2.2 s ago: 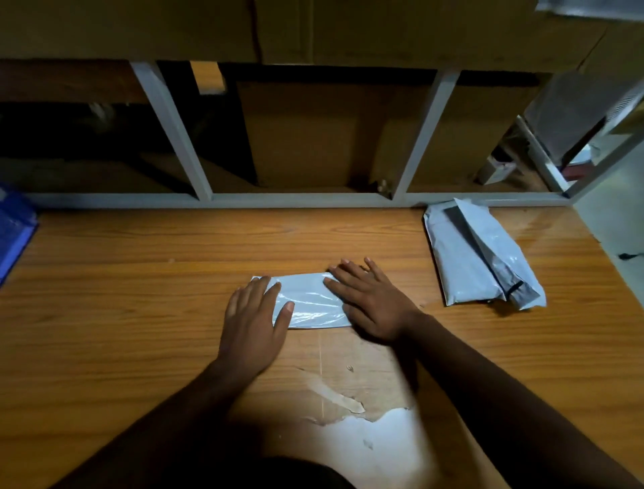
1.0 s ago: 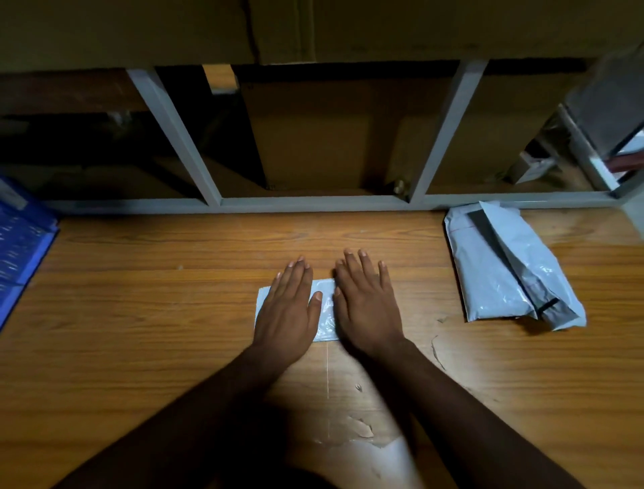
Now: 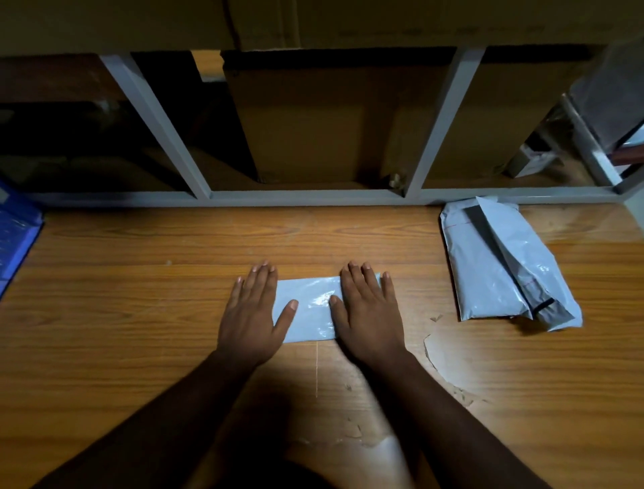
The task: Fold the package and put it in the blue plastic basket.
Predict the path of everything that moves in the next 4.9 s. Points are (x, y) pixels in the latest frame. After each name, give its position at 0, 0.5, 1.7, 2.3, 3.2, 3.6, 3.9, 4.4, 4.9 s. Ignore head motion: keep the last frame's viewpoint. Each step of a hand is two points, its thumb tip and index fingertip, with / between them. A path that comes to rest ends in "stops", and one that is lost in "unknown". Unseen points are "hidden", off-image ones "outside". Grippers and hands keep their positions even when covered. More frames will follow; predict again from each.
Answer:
white plastic mailer package: (313, 309) (313, 307) (311, 315) (308, 301) (306, 302) (295, 314) (224, 335) outside outside
left hand: (290, 300)/(270, 267) (295, 298)/(292, 271) (277, 300)/(270, 294) (273, 336)/(273, 310) (291, 308)/(269, 272) (279, 325)/(261, 284) (220, 329)/(212, 295) outside outside
right hand: (338, 294)/(347, 266) (317, 299)/(318, 270) (355, 293)/(356, 282) (361, 319)/(352, 305) (334, 297)/(340, 265) (338, 294)/(355, 264) (257, 314)/(265, 274) outside outside

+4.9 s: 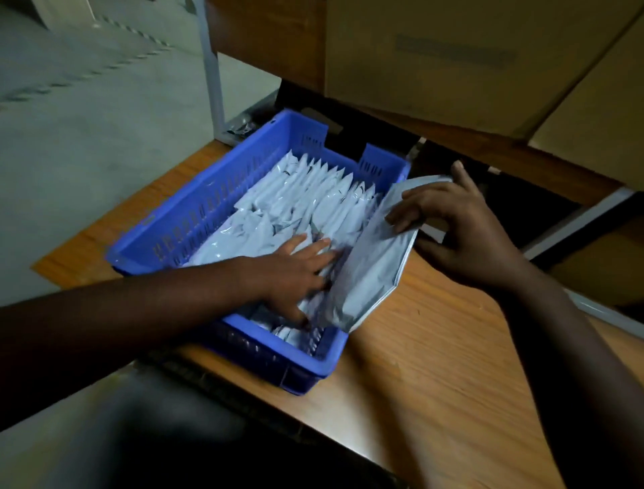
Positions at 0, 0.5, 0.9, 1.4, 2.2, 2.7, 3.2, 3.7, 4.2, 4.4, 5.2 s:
white plastic mailer package: (377, 254) (326, 301) (325, 306) (308, 309) (310, 306) (301, 305) (309, 292) (301, 299) (298, 298) (306, 285) (300, 288)
left hand: (312, 328)/(337, 280) (296, 318)/(322, 263) (292, 318)/(322, 250) (270, 266)/(266, 218) (253, 249)/(242, 226) (255, 269)/(255, 216) (237, 291)/(253, 222) (243, 274)/(237, 225) (237, 284)/(222, 251) (262, 252)/(279, 228) (311, 234)/(342, 239)
right hand: (415, 235)/(398, 229) (345, 262)/(330, 266) (335, 270)/(316, 264) (293, 236)/(347, 235) (298, 255)/(310, 267) (299, 239)/(333, 258) (251, 275)/(303, 296) (272, 261)/(318, 277) (265, 268)/(331, 274) (265, 304)/(287, 315) (308, 280)/(306, 265)

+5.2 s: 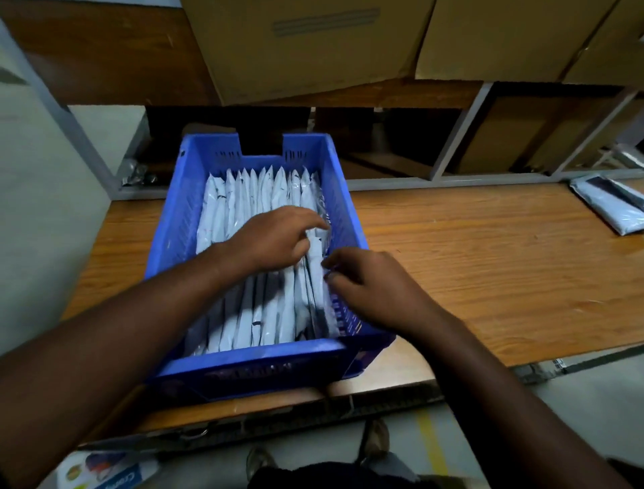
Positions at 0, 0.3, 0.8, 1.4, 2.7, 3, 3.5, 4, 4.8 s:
white plastic mailer package: (321, 287) (336, 287) (336, 287) hidden hidden hidden hidden hidden hidden
white plastic mailer package: (609, 207) (609, 207) (609, 207) (609, 207) (546, 226) (543, 229) (538, 229) stops
left hand: (302, 237)/(328, 226) (341, 218)/(358, 210) (492, 220)/(495, 210) (552, 226)/(558, 217) (553, 223)/(531, 219) (550, 219)/(527, 213) (535, 217)/(522, 207) (536, 217)/(519, 213) (544, 224)/(525, 212)
right hand: (335, 275)/(321, 264) (402, 231)/(386, 222) (530, 223)/(524, 220) (594, 226)/(588, 221) (564, 223)/(553, 219) (550, 219)/(534, 213) (540, 217)/(528, 208) (539, 220)/(524, 212) (553, 221)/(540, 213)

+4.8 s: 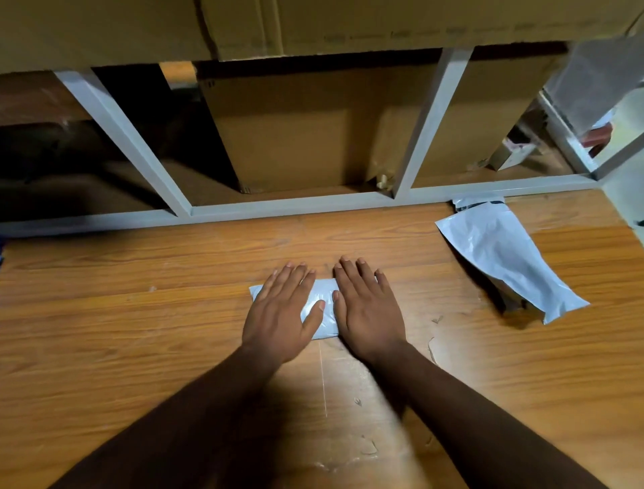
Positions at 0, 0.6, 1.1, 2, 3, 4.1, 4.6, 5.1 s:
white plastic mailer package: (322, 308) (319, 303) (317, 309) (318, 309) (309, 322) stops
left hand: (318, 301)/(309, 271) (322, 311)/(309, 270) (300, 302)/(296, 273) (300, 312)/(284, 278) (266, 356)/(264, 324) (291, 313)/(289, 290) (303, 326)/(285, 289) (305, 327)/(289, 297)
right hand: (339, 293)/(341, 270) (338, 293)/(338, 271) (318, 305)/(314, 277) (341, 307)/(345, 271) (367, 341)/(357, 325) (303, 313)/(301, 284) (333, 315)/(331, 287) (329, 317)/(327, 286)

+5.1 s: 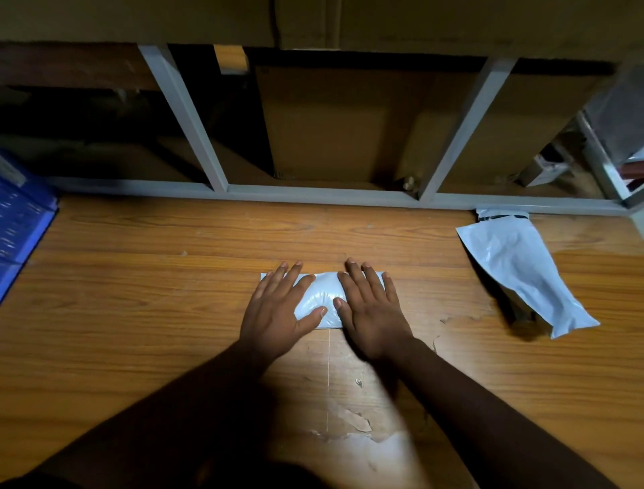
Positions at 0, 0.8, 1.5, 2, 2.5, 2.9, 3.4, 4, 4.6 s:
white plastic mailer package: (325, 299) (324, 299) (323, 300) (325, 302) (324, 302) (323, 300) (320, 301) (234, 319) outside
left hand: (319, 307)/(308, 278) (313, 303)/(313, 280) (312, 305)/(298, 271) (301, 315)/(281, 271) (315, 303)/(314, 274) (311, 302)/(312, 278) (308, 312)/(292, 271) (218, 324)/(223, 302) outside
right hand: (343, 301)/(344, 273) (326, 302)/(324, 281) (337, 309)/(350, 273) (356, 318)/(371, 279) (325, 304)/(322, 277) (326, 304)/(324, 281) (340, 307)/(356, 271) (268, 316)/(267, 280) outside

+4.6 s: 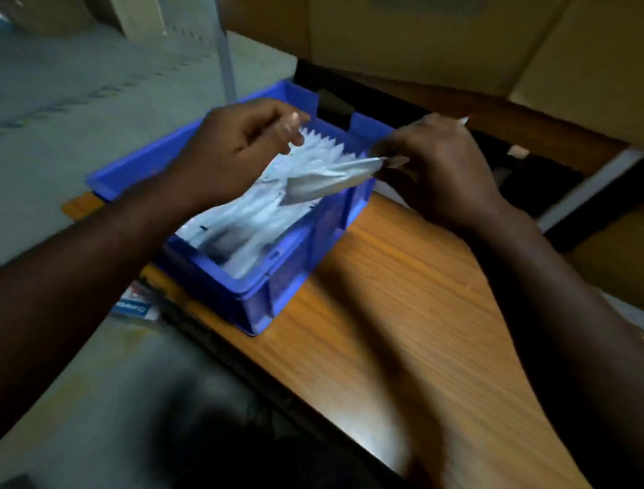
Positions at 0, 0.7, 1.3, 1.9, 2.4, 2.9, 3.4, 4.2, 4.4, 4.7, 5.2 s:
white plastic mailer package: (342, 176) (263, 240) (270, 260) (283, 256) (282, 248) hidden hidden hidden hidden hidden hidden
white plastic mailer package: outside outside outside outside outside outside outside outside outside (604, 396) (603, 406)
left hand: (295, 125)/(303, 129) (255, 251)/(295, 218) (256, 251)/(284, 213) (280, 269)/(318, 224) (281, 239)/(304, 204) (421, 225)/(435, 213) outside outside outside (591, 401)/(619, 404) outside/(638, 380)
right hand: (379, 176)/(377, 159) (294, 210)/(277, 208) (277, 244)/(272, 240) (322, 195)/(321, 187) (319, 200)/(314, 194) (459, 236)/(450, 226) outside outside outside outside outside

